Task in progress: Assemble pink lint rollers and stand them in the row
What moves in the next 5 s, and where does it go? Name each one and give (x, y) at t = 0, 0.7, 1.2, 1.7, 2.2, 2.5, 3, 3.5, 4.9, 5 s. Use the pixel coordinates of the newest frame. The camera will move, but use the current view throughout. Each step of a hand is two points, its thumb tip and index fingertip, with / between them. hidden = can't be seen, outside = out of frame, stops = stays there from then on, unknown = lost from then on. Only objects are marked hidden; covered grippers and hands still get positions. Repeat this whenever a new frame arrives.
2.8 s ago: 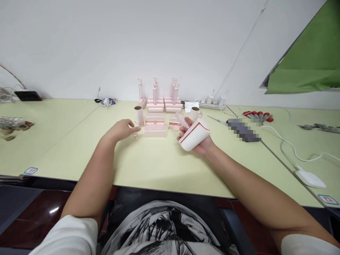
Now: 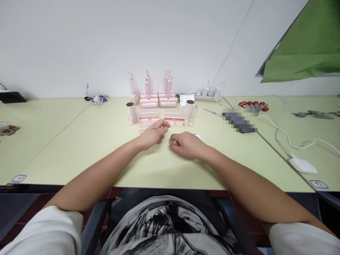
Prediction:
pink loop cap: (163, 127) (168, 135) (168, 138) (167, 139) (168, 145) (170, 144) stops
left hand: (168, 129)/(168, 129) (176, 139)/(173, 132) (173, 143)/(172, 139) (174, 145)/(171, 142) (172, 146)/(162, 151) (174, 147)/(165, 152) (175, 146)/(167, 152) stops

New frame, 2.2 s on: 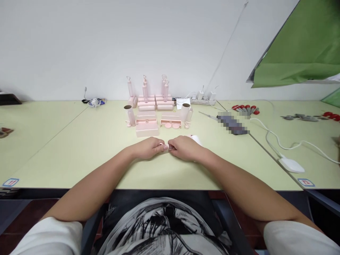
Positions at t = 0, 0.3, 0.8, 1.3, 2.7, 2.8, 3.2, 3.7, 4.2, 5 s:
pink lint roller: (195, 140) (196, 141) (197, 141) (197, 141) (196, 141) (196, 141) (195, 140) (187, 145) (164, 143) (176, 135)
pink loop cap: (165, 147) (167, 146) (167, 146) (168, 146) (170, 147) (169, 147) (167, 144) (160, 134) (143, 121) (142, 122)
left hand: (169, 148)/(159, 153) (171, 148)/(162, 154) (172, 148)/(164, 154) (171, 148)/(165, 153) (170, 150)/(165, 152) (170, 149)/(165, 152) (171, 145)/(167, 151) (164, 134)/(155, 140) (150, 122)/(144, 126) (148, 120)/(144, 126)
right hand: (172, 149)/(172, 151) (171, 149)/(173, 152) (171, 149)/(174, 152) (171, 149)/(173, 152) (167, 152)/(173, 154) (168, 151)/(173, 154) (165, 149)/(169, 149) (181, 120)/(182, 124) (179, 123)/(179, 127) (177, 123)/(177, 124)

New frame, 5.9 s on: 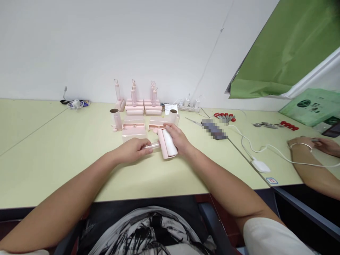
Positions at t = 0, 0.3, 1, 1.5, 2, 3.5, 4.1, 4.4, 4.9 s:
pink lint roller: (166, 143) (163, 138) (172, 126) (163, 125) (153, 138) stops
translucent pink roller cover: (134, 134) (134, 134) (134, 134) (138, 134) (144, 129) (148, 135) stops
left hand: (153, 149)/(149, 151) (150, 145)/(147, 145) (161, 146)/(164, 142) (137, 141)/(138, 129) (142, 130)/(141, 121) (148, 138)/(149, 127) (153, 149)/(151, 127) stops
right hand: (164, 126)/(164, 126) (177, 118)/(174, 120) (160, 135)/(154, 133) (160, 137)/(162, 135) (155, 147)/(156, 147) stops

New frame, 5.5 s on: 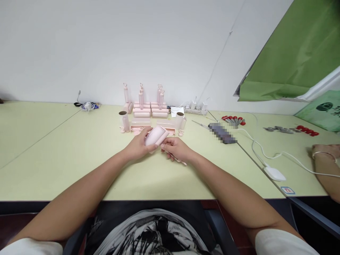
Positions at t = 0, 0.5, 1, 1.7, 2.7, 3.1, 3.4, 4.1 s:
pink lint roller: (157, 137) (151, 133) (157, 148) (145, 114) (119, 103) (122, 102) stops
pink loop cap: hidden (180, 142) (177, 127) (135, 71) (112, 85) (116, 85) stops
translucent pink roller cover: (154, 136) (148, 132) (156, 153) (147, 120) (119, 107) (122, 106) stops
left hand: (158, 146)/(155, 129) (151, 134)/(148, 128) (153, 132)/(157, 146) (142, 126)/(139, 113) (123, 111)/(115, 112) (126, 111)/(118, 111) (126, 111)/(118, 109) (125, 111)/(115, 105)
right hand: (160, 146)/(161, 148) (168, 135)/(163, 133) (164, 141)/(163, 140) (176, 130)/(172, 131) (164, 141)/(161, 145) (163, 141)/(161, 146) (162, 141)/(160, 147) (161, 143)/(160, 148)

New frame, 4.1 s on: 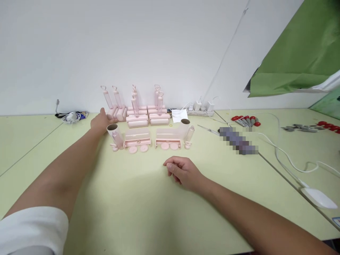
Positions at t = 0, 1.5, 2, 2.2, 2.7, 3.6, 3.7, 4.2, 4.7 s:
pink lint roller: (112, 111) (109, 118) stops
translucent pink handle tube: (115, 138) (114, 138) (133, 145) (174, 169) (179, 170) (166, 167) (166, 168) (167, 169) (168, 175)
pink loop cap: (115, 147) (115, 147) (115, 147) (115, 147) (114, 149) (117, 156) (120, 161) (157, 172) (161, 185)
left hand: (118, 120)/(105, 113) (115, 136)/(115, 136) (126, 149)/(128, 148) (178, 196)/(182, 195) (113, 152)/(115, 143) (122, 161)/(118, 161) (128, 164)/(122, 166) (162, 176)/(155, 173) (168, 191)/(153, 195)
right hand: (166, 165)/(165, 170) (168, 164)/(167, 164) (165, 161)/(159, 168) (169, 156)/(161, 164) (168, 159)/(168, 163) (163, 175)/(165, 174) (163, 175)/(165, 176) (164, 181)/(164, 181) (166, 186)/(171, 186)

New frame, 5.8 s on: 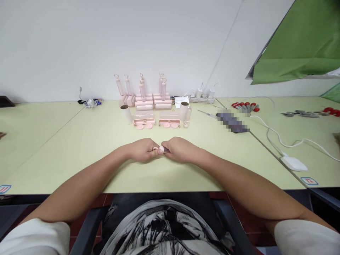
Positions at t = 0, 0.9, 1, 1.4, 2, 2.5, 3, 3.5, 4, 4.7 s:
translucent pink handle tube: (166, 150) (168, 145) (168, 145) (169, 145) (167, 141) (167, 142) (171, 142) stops
pink loop cap: (159, 149) (161, 142) (160, 142) (161, 142) (158, 142) stops
white adhesive roll: (126, 115) (126, 115) (126, 115) (126, 115) (126, 115) (119, 112) (164, 116) (174, 121) (172, 123) (166, 130)
round pink end disc: (149, 126) (149, 126) (149, 126) (149, 126) (149, 126) (149, 126) (149, 126) (149, 126) (146, 133) (144, 133)
left hand: (164, 155)/(149, 156) (165, 143)/(155, 151) (165, 142)/(155, 151) (166, 141)/(156, 152) (139, 120)/(136, 123) (119, 109)/(118, 109) (158, 122)/(156, 125) (150, 130)/(150, 126) (148, 135)/(147, 138) (145, 138)/(145, 137)
right hand: (165, 153)/(166, 153) (165, 147)/(167, 149) (165, 147)/(167, 149) (166, 147)/(168, 149) (166, 144)/(165, 143) (165, 146)/(162, 140) (172, 125)/(174, 115) (181, 116)/(179, 117) (178, 119)/(176, 122) (174, 124)/(173, 128)

